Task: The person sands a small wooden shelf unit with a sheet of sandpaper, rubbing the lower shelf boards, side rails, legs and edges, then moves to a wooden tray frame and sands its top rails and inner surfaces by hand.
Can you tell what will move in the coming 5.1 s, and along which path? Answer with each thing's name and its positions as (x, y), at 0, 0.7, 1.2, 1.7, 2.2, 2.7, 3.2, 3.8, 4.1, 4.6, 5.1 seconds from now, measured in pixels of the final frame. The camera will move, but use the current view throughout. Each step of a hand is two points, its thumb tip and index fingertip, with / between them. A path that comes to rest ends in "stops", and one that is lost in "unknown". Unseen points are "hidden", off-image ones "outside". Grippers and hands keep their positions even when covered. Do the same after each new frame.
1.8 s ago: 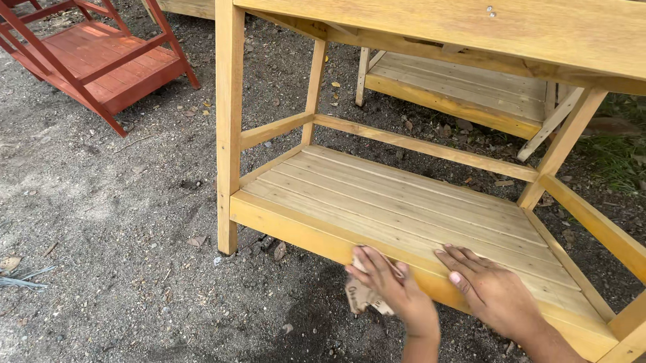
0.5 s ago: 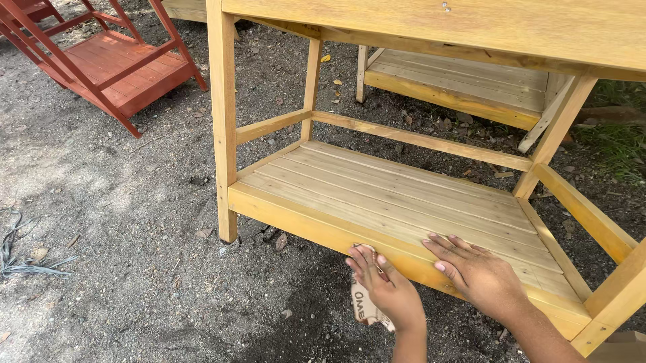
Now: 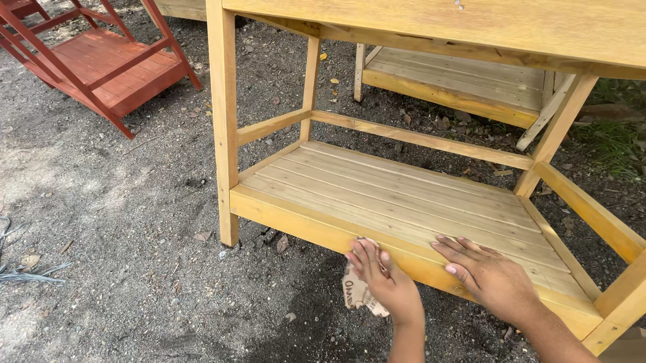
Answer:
red sandpaper sheet with printed backing: (361, 286) (281, 255) (297, 260) (368, 263) (393, 278) (356, 268) (316, 253) (273, 236) (369, 272) (316, 236) (401, 263)
left hand: (385, 250)/(363, 235) (283, 207)/(271, 195) (310, 224)/(298, 212) (382, 246)/(359, 232) (344, 251)/(347, 237) (299, 237)/(316, 219) (273, 236)/(295, 218) (226, 217)/(245, 202) (306, 232)/(309, 221) (333, 228)/(309, 221) (424, 252)/(381, 235)
right hand: (446, 269)/(433, 242) (457, 268)/(441, 242) (456, 268)/(441, 241) (455, 271)/(438, 244) (452, 269)/(437, 243) (447, 269)/(434, 244) (442, 268)/(430, 242) (441, 267)/(429, 242) (440, 265)/(429, 242) (441, 268)/(427, 243) (449, 254)/(435, 241)

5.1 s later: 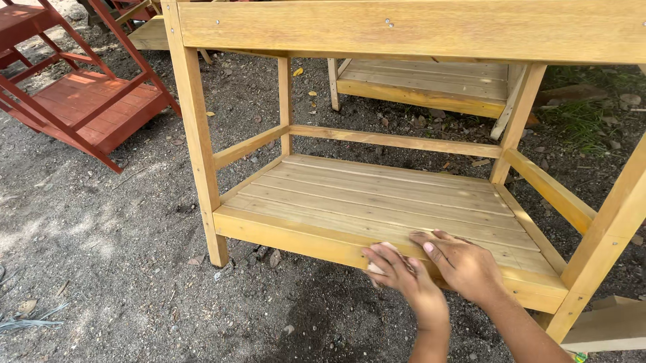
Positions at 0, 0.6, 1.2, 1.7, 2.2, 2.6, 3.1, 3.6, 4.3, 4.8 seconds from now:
red sandpaper sheet with printed backing: (384, 262) (441, 295) (452, 303) (380, 287) (399, 299) (350, 293) (281, 281) (461, 323) (446, 306) (499, 316)
left hand: (403, 249)/(363, 238) (377, 272)/(389, 253) (457, 292)/(477, 273) (395, 274)/(406, 258) (418, 285)/(421, 267) (369, 278)/(384, 263) (294, 273)/(298, 259) (431, 299)/(470, 298) (405, 291)/(426, 284) (469, 298)/(505, 292)
right hand: (429, 248)/(416, 237) (552, 297)/(590, 278) (538, 301)/(554, 290) (534, 302)/(551, 305) (531, 300)/(544, 297) (527, 298)/(543, 302) (529, 296)/(542, 283) (546, 299)/(537, 291) (566, 298)/(561, 286) (562, 296)/(547, 282)

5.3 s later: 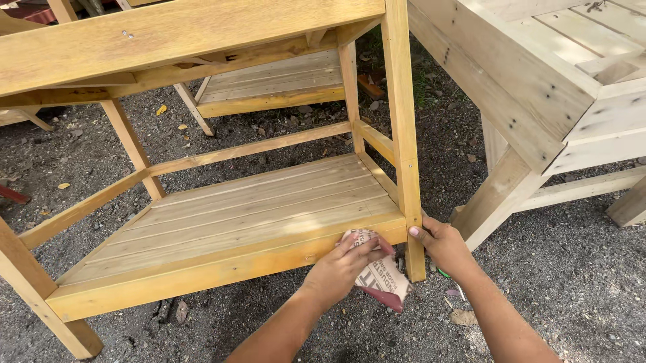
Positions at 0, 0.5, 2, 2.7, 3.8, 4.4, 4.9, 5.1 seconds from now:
red sandpaper sheet with printed backing: (376, 270) (324, 286) (412, 240) (293, 290) (366, 253) (248, 291) (237, 288) (237, 290)
left hand: (356, 270)/(382, 251) (306, 285)/(334, 266) (381, 248)/(406, 231) (274, 288)/(303, 275) (335, 262)/(360, 244) (244, 291)/(266, 270) (219, 291)/(243, 275) (227, 295)/(249, 277)
right hand: (413, 230)/(412, 215) (412, 229)/(412, 213) (443, 210)/(412, 224) (434, 218)/(417, 223) (426, 219)/(424, 210) (426, 219)/(422, 212) (427, 216)/(423, 207) (430, 218)/(428, 211)

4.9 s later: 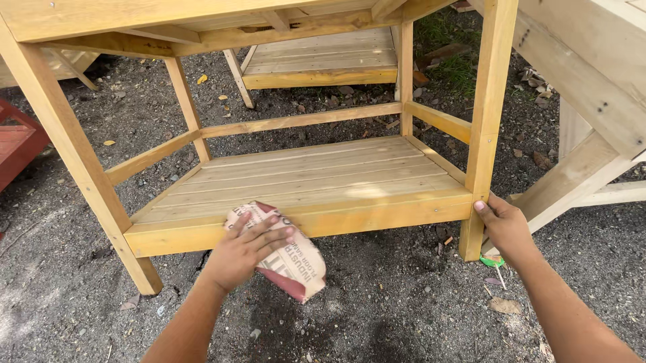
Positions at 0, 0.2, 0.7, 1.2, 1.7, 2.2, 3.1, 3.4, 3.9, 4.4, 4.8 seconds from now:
red sandpaper sheet with printed backing: (282, 252) (283, 254) (254, 254) (406, 228) (417, 229) (415, 230) (443, 259) (436, 268) (434, 249) (434, 258) (432, 256)
left hand: (264, 253)/(288, 240) (273, 257)/(295, 243) (243, 259)/(272, 240) (377, 237)/(417, 229) (398, 243)/(410, 239) (405, 250)/(443, 235) (478, 270)/(447, 240) (473, 276)/(445, 253) (467, 273)/(460, 263) (468, 277)/(453, 252) (458, 283)/(453, 256)
right hand: (476, 203)/(471, 194) (478, 205)/(474, 199) (472, 209)/(464, 209) (497, 195)/(469, 202) (484, 200)/(462, 209) (488, 205)/(461, 205) (516, 218)/(470, 221) (516, 220)/(469, 223) (514, 225)/(468, 226) (511, 223)/(467, 226) (507, 225)/(467, 226)

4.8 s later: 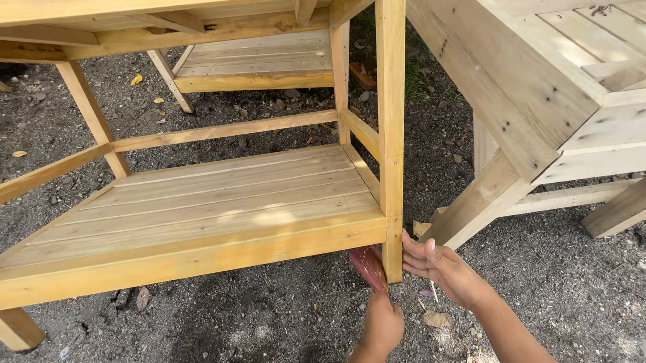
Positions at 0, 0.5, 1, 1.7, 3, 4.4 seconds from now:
red sandpaper sheet with printed backing: (369, 270) (372, 262) (376, 285) (403, 278) (404, 217) (354, 120)
left hand: (394, 297)/(390, 269) (385, 279)/(386, 263) (393, 316)/(383, 281) (401, 289)/(408, 262) (410, 233)/(411, 204) (363, 120)/(373, 113)
right hand: (432, 241)/(401, 239) (422, 249)/(402, 237) (428, 246)/(402, 246) (471, 227)/(434, 226) (490, 227)/(456, 223) (400, 150)/(407, 122)

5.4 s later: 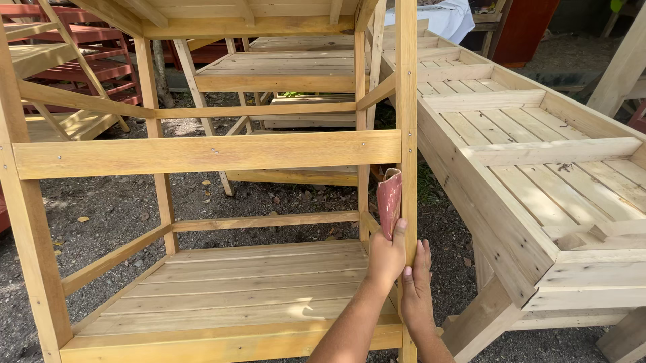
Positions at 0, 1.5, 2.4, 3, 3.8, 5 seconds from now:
red sandpaper sheet with printed backing: (390, 204) (159, 187) (303, 185) (231, 190) (294, 151) (294, 174)
left hand: (406, 215)/(406, 218) (133, 173)/(154, 162) (289, 168)/(285, 158) (213, 171)/(205, 160) (302, 185)/(310, 153) (312, 179)/(304, 197)
right hand: (407, 263)/(420, 238) (399, 177)/(423, 150) (393, 171)/(412, 147) (407, 175)/(421, 156) (360, 138)/(357, 143) (372, 182)/(395, 157)

